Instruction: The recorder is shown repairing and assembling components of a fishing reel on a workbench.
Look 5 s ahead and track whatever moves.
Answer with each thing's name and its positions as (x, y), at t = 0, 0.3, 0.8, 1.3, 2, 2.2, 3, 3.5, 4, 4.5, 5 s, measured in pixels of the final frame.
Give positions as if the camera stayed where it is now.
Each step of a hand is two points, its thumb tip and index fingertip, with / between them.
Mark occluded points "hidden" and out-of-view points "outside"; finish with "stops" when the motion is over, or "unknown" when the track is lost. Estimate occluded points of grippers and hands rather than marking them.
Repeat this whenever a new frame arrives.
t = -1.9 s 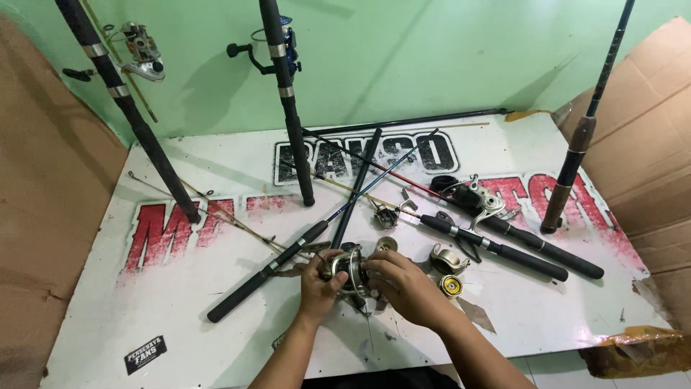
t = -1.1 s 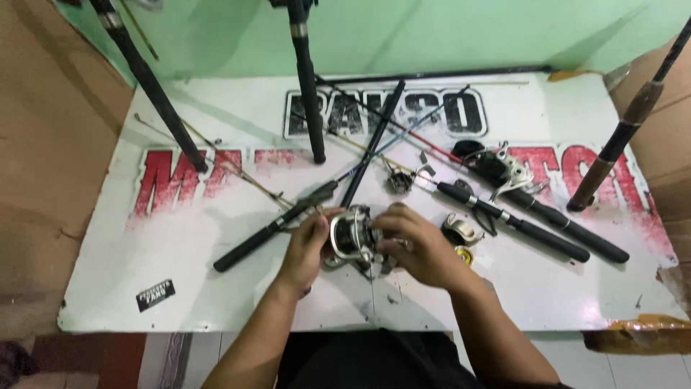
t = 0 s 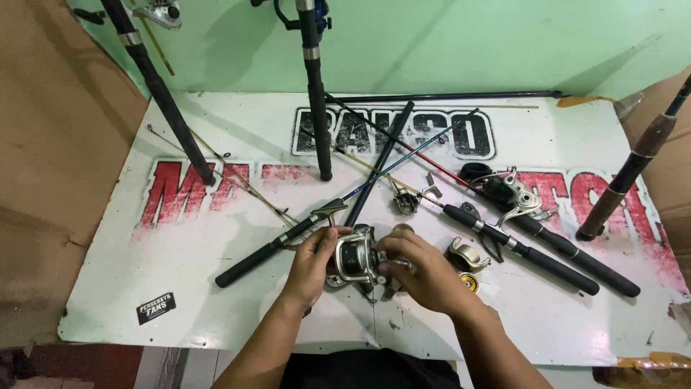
right hand: (381, 266)/(376, 246) (382, 260)/(377, 241) (380, 258)/(376, 243) (378, 260)/(371, 240) (381, 252)/(376, 235) (379, 260)/(371, 241) (378, 257)/(372, 243) (374, 260)/(372, 231) (376, 255)/(374, 238) (378, 257)/(370, 238) (373, 262)/(370, 236)

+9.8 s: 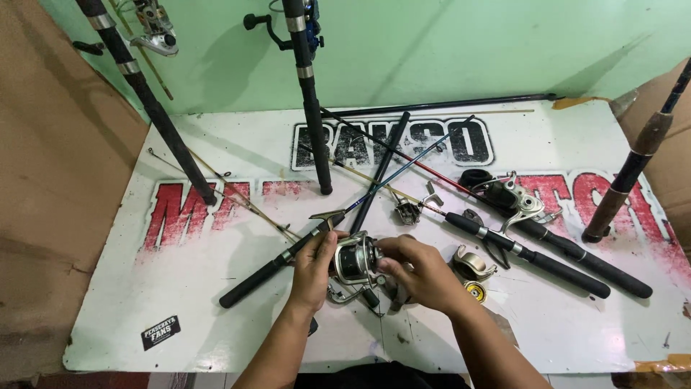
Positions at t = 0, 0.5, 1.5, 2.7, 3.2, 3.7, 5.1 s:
metallic spinning reel body: (329, 249) (329, 249) (327, 247) (323, 250) (308, 244) (313, 248) (325, 251)
silver reel rotor with bail wire: (350, 260) (349, 261) (346, 259) (348, 262) (326, 239) (330, 244) (345, 250)
black and silver reel spool: (369, 257) (369, 259) (365, 257) (366, 261) (340, 234) (347, 240) (404, 225)
small round drag knob: (380, 255) (380, 257) (379, 256) (378, 257) (384, 225) hidden (384, 228)
left hand: (332, 236)/(349, 236) (335, 235)/(350, 237) (332, 232)/(349, 234) (351, 257)/(346, 238) (326, 246)/(316, 227) (335, 255)/(325, 227) (344, 257)/(329, 241)
right hand: (382, 260)/(377, 246) (376, 270)/(374, 247) (375, 269)/(369, 242) (376, 270)/(373, 254) (382, 233)/(382, 219) (380, 238)/(375, 227) (408, 237)/(414, 204)

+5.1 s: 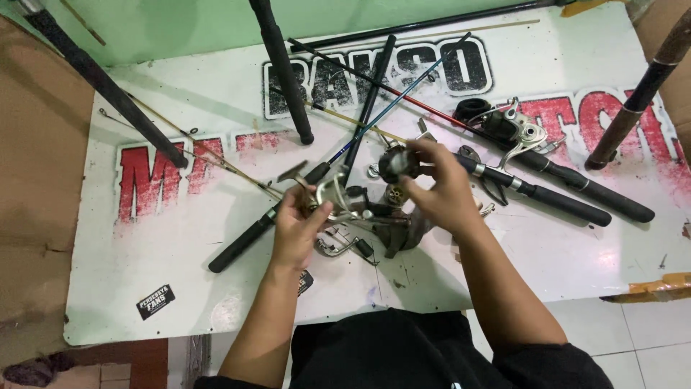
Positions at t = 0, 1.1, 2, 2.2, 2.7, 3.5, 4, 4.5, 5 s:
metallic spinning reel body: (309, 201) (317, 197) (333, 207) (331, 221) stops
silver reel rotor with bail wire: (333, 197) (352, 192) (392, 170) (390, 168) (293, 192) (278, 204) (288, 187) (299, 188) (294, 188)
black and silver reel spool: (396, 165) hidden (365, 184) stops
metal screwdriver: (383, 220) (383, 220) (383, 220) (383, 220) (383, 220) (376, 214) (386, 203) (363, 203) (364, 205)
left hand: (332, 205)/(315, 189) (327, 198)/(321, 195) (346, 209)/(333, 197) (339, 205)/(325, 183) (285, 184)/(286, 168) (262, 193)/(265, 178) (271, 183)/(281, 171) (294, 182)/(289, 164) (304, 184)/(284, 172)
right hand: (401, 179)/(407, 141) (350, 210)/(356, 174) (392, 194)/(399, 155) (392, 188)/(396, 150) (395, 187)/(399, 157) (396, 226)/(399, 213) (400, 210)/(396, 198) (386, 214)/(377, 206) (385, 211)/(375, 211)

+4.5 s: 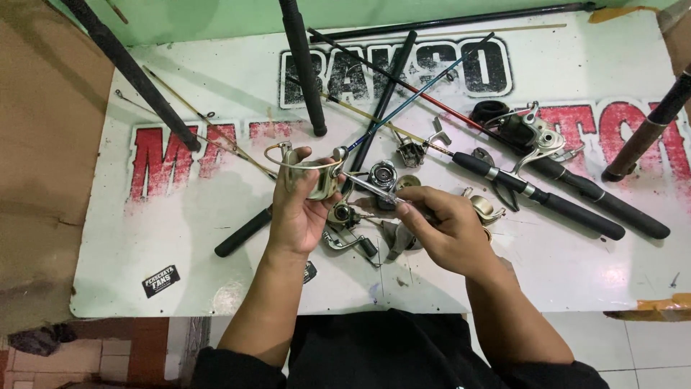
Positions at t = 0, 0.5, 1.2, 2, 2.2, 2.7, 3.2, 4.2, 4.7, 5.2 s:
silver reel rotor with bail wire: (314, 176) (310, 176) (309, 176) (318, 180) (315, 181) (312, 181) (310, 180) (317, 180) (322, 176) (338, 183)
metal screwdriver: (383, 194) (384, 196) (382, 193) (385, 191) (384, 190) (383, 193) (381, 192) (391, 203) (391, 197) (414, 182)
left hand: (310, 169)/(305, 152) (321, 172)/(301, 159) (318, 168)/(303, 161) (330, 174)/(310, 165) (328, 173)/(309, 165) (324, 173)/(307, 165) (324, 174)/(304, 164) (330, 180)/(309, 169) (312, 173)/(317, 152) (312, 190)/(326, 163)
right hand: (402, 208)/(393, 198) (402, 205)/(391, 204) (397, 202)/(396, 188) (396, 200)/(401, 191) (400, 200)/(403, 187) (402, 209)/(397, 196) (399, 209)/(404, 193) (394, 217)/(399, 203) (401, 212)/(399, 203) (419, 205)/(414, 172)

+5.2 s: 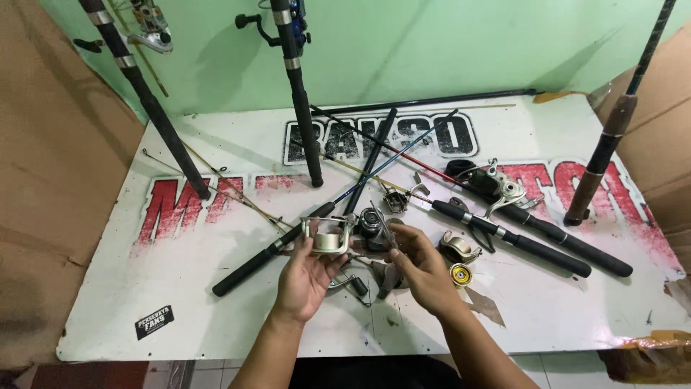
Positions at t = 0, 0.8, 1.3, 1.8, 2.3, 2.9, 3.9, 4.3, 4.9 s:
silver reel rotor with bail wire: (328, 236) (344, 260) (351, 244) (316, 221) (316, 223) (315, 226) (315, 230) (316, 232) (318, 236)
metal screwdriver: (389, 234) (382, 242) (383, 238) (374, 252) (372, 251) (379, 253) stops
left hand: (307, 240)/(319, 219) (365, 284)/(339, 237) (336, 253)/(337, 227) (317, 224)/(314, 208) (324, 224)/(317, 211) (328, 225)/(311, 213) (335, 236)/(315, 220) (339, 239)/(315, 222) (340, 240)/(316, 223)
right hand: (393, 253)/(389, 227) (371, 257)/(368, 252) (379, 249)/(375, 223) (383, 274)/(378, 252) (383, 269)/(378, 254) (381, 266)/(379, 248) (385, 265)/(386, 255) stops

